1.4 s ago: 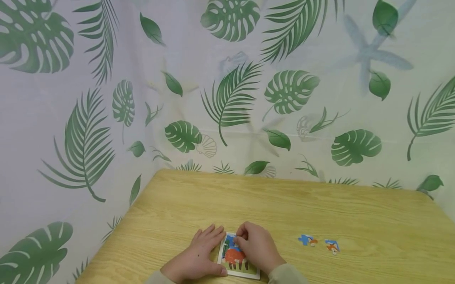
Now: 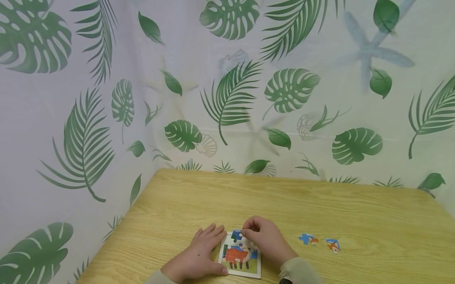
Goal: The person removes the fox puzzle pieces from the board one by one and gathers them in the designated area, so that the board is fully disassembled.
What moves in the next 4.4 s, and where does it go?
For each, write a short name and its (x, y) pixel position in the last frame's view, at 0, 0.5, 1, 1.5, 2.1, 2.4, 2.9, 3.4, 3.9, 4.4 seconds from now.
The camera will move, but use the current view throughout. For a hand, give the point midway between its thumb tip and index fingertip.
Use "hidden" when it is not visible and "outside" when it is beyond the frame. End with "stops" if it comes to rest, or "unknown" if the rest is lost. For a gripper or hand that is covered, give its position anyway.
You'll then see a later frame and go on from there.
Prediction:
blue and green corner puzzle piece: (237, 237) (241, 235) (244, 234) (253, 232) (268, 230) (276, 229) (287, 227) (288, 232) (287, 234) (286, 235)
right hand: (248, 223) (252, 221) (256, 221) (263, 219) (276, 218) (283, 217) (293, 216) (294, 219) (292, 222) (290, 223)

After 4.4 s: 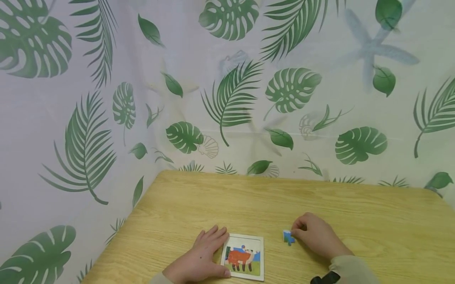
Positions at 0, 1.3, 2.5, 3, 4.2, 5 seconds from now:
right hand: (293, 225) (293, 222) (273, 232) (262, 243) (260, 245) (260, 240)

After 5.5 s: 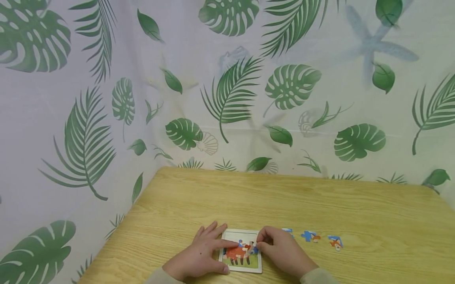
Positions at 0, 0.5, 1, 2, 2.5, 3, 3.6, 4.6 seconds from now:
orange, cream and blue puzzle piece: (252, 248) (258, 248) (271, 248) (298, 249) (311, 254) (325, 254) (339, 257) (340, 260)
right hand: (260, 236) (266, 232) (278, 233) (302, 236) (314, 238) (327, 237) (337, 241) (338, 244)

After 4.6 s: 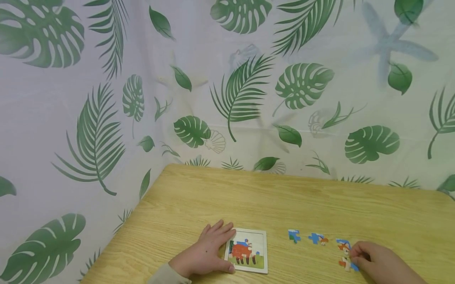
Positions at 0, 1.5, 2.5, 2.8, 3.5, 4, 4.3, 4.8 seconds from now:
right hand: (347, 248) (346, 241) (313, 240) (307, 239) (283, 236) (264, 233) (255, 233) (250, 236)

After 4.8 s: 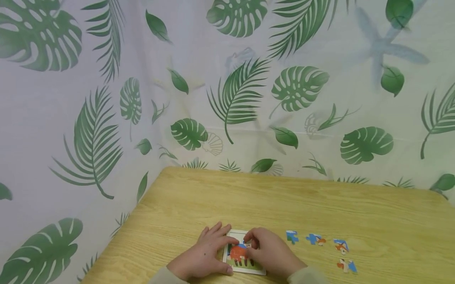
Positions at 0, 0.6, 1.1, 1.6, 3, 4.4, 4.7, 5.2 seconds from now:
red and blue fox body puzzle piece: (242, 249) (243, 250) (242, 250) (243, 249) (259, 243) (305, 251) (317, 255) (323, 258)
right hand: (248, 238) (248, 239) (248, 240) (248, 238) (265, 225) (307, 233) (316, 235) (320, 239)

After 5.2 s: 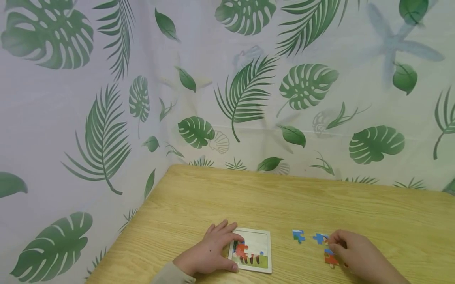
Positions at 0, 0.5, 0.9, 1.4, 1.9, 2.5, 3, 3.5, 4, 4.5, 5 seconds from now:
right hand: (327, 239) (327, 241) (326, 242) (326, 239) (321, 236) (303, 238) (288, 241) (268, 239) (257, 237) (249, 236) (245, 238)

